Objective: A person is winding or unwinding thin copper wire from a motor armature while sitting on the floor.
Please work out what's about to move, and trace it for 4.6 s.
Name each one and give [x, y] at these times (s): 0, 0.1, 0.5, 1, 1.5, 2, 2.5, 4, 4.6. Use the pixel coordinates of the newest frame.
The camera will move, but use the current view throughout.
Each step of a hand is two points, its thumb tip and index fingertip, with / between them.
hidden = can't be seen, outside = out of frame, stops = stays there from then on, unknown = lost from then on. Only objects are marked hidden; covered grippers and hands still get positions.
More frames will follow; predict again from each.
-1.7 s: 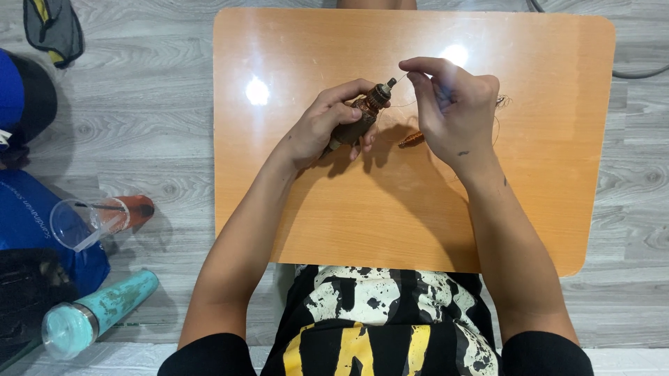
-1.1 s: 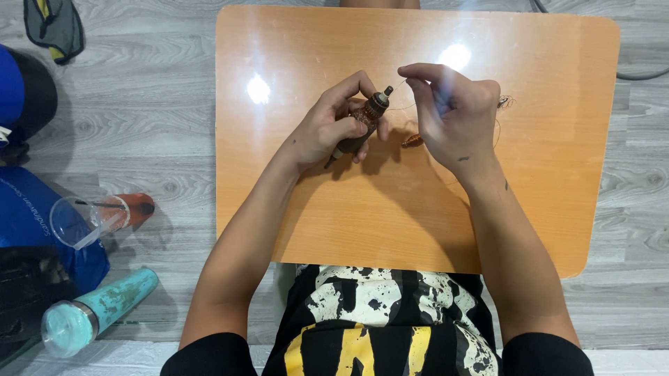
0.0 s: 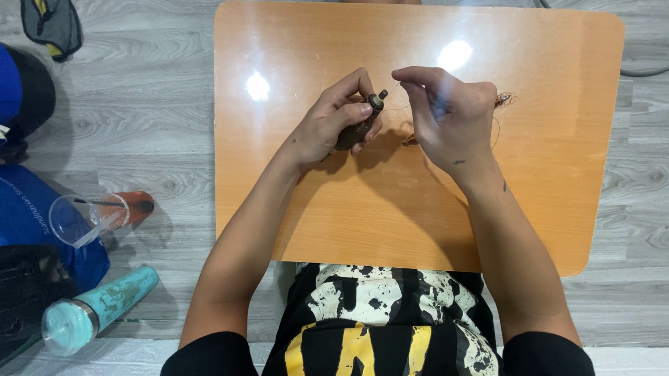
motor armature: [358, 126] [357, 125] [358, 125] [334, 110] [323, 105] [317, 101] [336, 125] [324, 111] [327, 112]
loose coil of thin copper wire: [396, 88] [396, 88] [397, 87] [391, 63] [367, 72] [390, 66] [394, 91] [411, 97] [404, 101]
left hand: [368, 107]/[367, 109] [362, 104]/[366, 106] [374, 114]/[367, 109] [345, 88]/[343, 88] [325, 76]/[326, 78] [317, 64]/[327, 65] [340, 96]/[344, 93] [320, 77]/[321, 78] [325, 77]/[335, 81]
right hand: [408, 83]/[399, 74] [409, 84]/[399, 76] [410, 82]/[400, 73] [469, 57]/[457, 34] [407, 72]/[405, 25] [400, 78]/[393, 69] [402, 112]/[406, 95] [445, 95]/[430, 85] [421, 107]/[418, 89]

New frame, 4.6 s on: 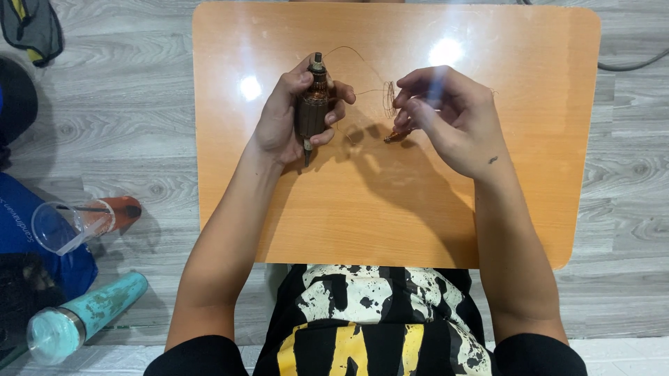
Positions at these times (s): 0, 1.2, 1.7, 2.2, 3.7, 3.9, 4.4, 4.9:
motor armature: [313, 112] [311, 112] [309, 111] [311, 114] [322, 122] [326, 125] [330, 134] [329, 134]
loose coil of thin copper wire: [389, 98] [372, 94] [369, 95] [367, 101] [359, 105] [362, 110] [369, 121] [370, 122]
left hand: [309, 77]/[320, 80] [306, 77]/[320, 82] [303, 75]/[310, 76] [308, 78]/[327, 75] [325, 87]/[348, 88] [331, 94]/[359, 95] [340, 110]/[362, 108] [339, 102]/[353, 111]
right hand: [406, 104]/[402, 86] [403, 104]/[376, 90] [397, 91]/[379, 75] [375, 106]/[375, 90] [386, 110]/[386, 99] [386, 108]/[385, 100] [381, 112]/[380, 102] [370, 113]/[373, 103]

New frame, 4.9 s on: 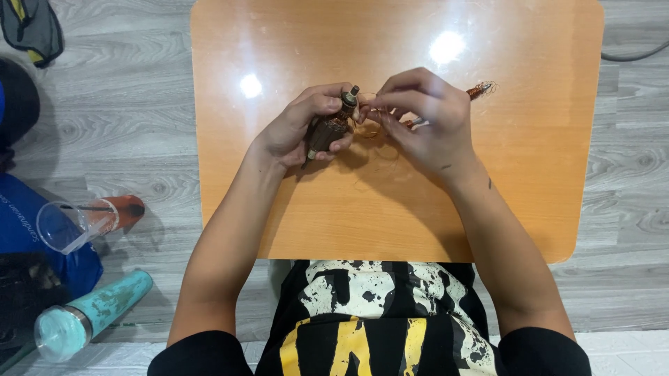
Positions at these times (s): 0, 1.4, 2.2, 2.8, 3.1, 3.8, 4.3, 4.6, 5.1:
loose coil of thin copper wire: [369, 119] [369, 125] [383, 115] [399, 105] [391, 109] [382, 132] [369, 112] [371, 109] [372, 105]
left hand: [337, 100]/[352, 108] [331, 101]/[349, 108] [333, 102]/[353, 116] [341, 115]/[357, 126] [340, 109]/[354, 118] [345, 118]/[371, 114] [329, 94]/[349, 111] [327, 90]/[351, 105] [328, 85]/[349, 101]
right hand: [369, 110]/[371, 100] [379, 103]/[375, 117] [393, 97]/[395, 108] [401, 91]/[410, 102] [400, 88]/[403, 98] [380, 119]/[383, 111] [379, 181]/[363, 160] [388, 134]/[381, 108] [405, 124]/[407, 103]

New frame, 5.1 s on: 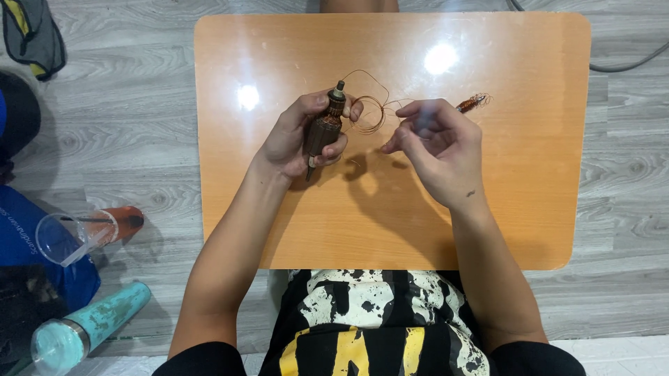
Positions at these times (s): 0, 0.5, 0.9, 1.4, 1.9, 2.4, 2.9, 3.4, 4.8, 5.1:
loose coil of thin copper wire: [367, 113] [368, 113] [368, 114] [369, 113] [368, 119] [364, 121] [363, 116] [374, 121] [360, 99] [356, 95]
left hand: [324, 94]/[345, 108] [324, 95]/[345, 107] [324, 93]/[345, 108] [325, 93]/[349, 106] [328, 94]/[351, 109] [329, 95]/[349, 109] [325, 92]/[346, 104] [333, 104]/[357, 116] [319, 84]/[341, 94] [313, 85]/[340, 93]
right hand: [399, 130]/[401, 110] [414, 117]/[417, 118] [429, 116]/[413, 130] [418, 116]/[420, 115] [412, 120]/[404, 112] [409, 148]/[389, 142] [403, 160]/[396, 102] [449, 99]/[438, 86] [387, 149]/[380, 145] [352, 127]/[361, 97]

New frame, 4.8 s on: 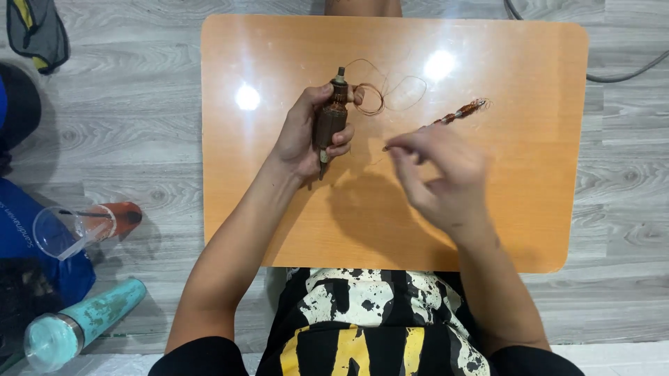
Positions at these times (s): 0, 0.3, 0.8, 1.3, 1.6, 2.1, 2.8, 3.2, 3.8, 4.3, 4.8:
motor armature: [330, 122] [330, 125] [331, 128] [334, 127] [331, 126] [328, 123] [325, 119] [285, 98] [104, 66] [10, 77] [169, 105]
loose coil of thin copper wire: [368, 99] [363, 96] [362, 94] [365, 93] [359, 92] [353, 97] [357, 87] [315, 57] [101, 5] outside [194, 55]
left hand: [328, 85]/[348, 94] [322, 85]/[347, 94] [326, 90]/[345, 95] [330, 96]/[347, 93] [327, 85]/[342, 86] [326, 84]/[340, 89] [320, 80]/[339, 89] [271, 59]/[299, 59] [33, 20]/[83, 3] outside [121, 57]/[167, 47]
right hand: [394, 147]/[388, 142] [359, 126]/[368, 98] [357, 107]/[358, 100] [356, 102]/[355, 106] [354, 114]/[354, 112] [397, 142]/[367, 125] [409, 132]/[374, 110] [424, 144]/[403, 133] [467, 138]/[455, 145] [477, 134]/[460, 138] [441, 141]/[427, 122]

